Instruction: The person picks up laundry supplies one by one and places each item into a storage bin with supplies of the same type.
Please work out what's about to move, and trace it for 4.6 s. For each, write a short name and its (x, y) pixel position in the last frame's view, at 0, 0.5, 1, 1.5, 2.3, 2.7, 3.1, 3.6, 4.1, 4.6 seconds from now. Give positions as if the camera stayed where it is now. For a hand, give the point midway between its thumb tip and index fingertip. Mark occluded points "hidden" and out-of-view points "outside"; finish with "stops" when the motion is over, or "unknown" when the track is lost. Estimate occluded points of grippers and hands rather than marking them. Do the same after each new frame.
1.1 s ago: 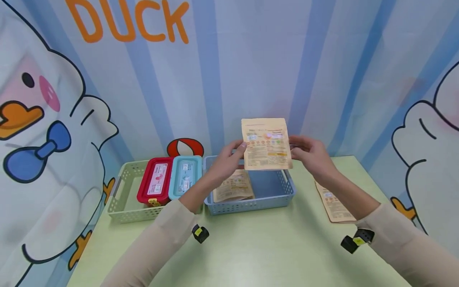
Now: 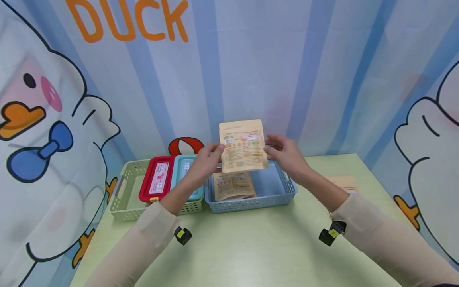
beige printed pouch: (243, 146) (238, 154) (234, 160) (233, 168) (232, 180) stops
left hand: (225, 145) (221, 152) (220, 155) (223, 161) (227, 172) (228, 174) (230, 176) (232, 178) stops
right hand: (263, 141) (256, 148) (251, 153) (248, 161) (245, 172) (244, 173) (242, 179) (245, 185) (247, 188) (247, 189)

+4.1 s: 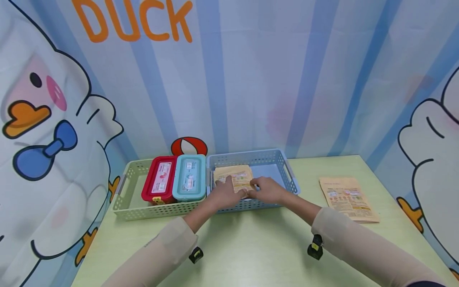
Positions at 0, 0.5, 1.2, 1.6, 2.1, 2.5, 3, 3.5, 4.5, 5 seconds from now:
left hand: (236, 180) (235, 179) (239, 175) (242, 172) (242, 167) (238, 160) (240, 163) (257, 162) (297, 170) (311, 181)
right hand: (249, 189) (250, 189) (250, 180) (254, 177) (262, 171) (269, 164) (274, 162) (286, 155) (314, 155) (320, 159)

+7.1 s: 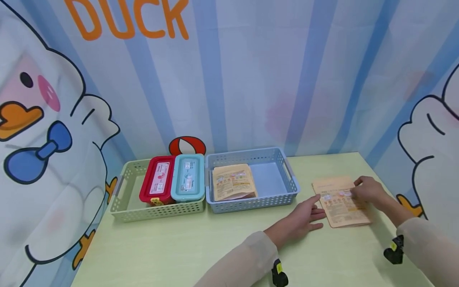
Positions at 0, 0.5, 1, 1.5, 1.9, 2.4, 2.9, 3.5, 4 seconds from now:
beige printed pouch: hidden (339, 201) (342, 197) (344, 193) (339, 185) (324, 180) (315, 173) (305, 162) (292, 147)
left hand: (313, 197) (316, 198) (315, 197) (315, 192) (308, 182) (296, 172) (286, 164) (277, 153) (266, 137)

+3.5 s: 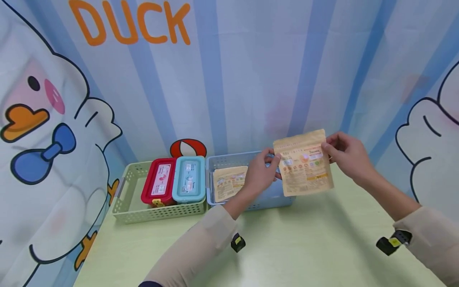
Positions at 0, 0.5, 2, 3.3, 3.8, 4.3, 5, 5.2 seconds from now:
beige printed pouch: (303, 163) (291, 148) (264, 146) (240, 147) (233, 152) (231, 161) (234, 175) (234, 176)
left hand: (276, 155) (266, 139) (241, 138) (223, 142) (221, 147) (222, 155) (229, 167) (229, 167)
right hand: (316, 145) (305, 135) (279, 141) (255, 144) (248, 146) (247, 152) (247, 166) (248, 167)

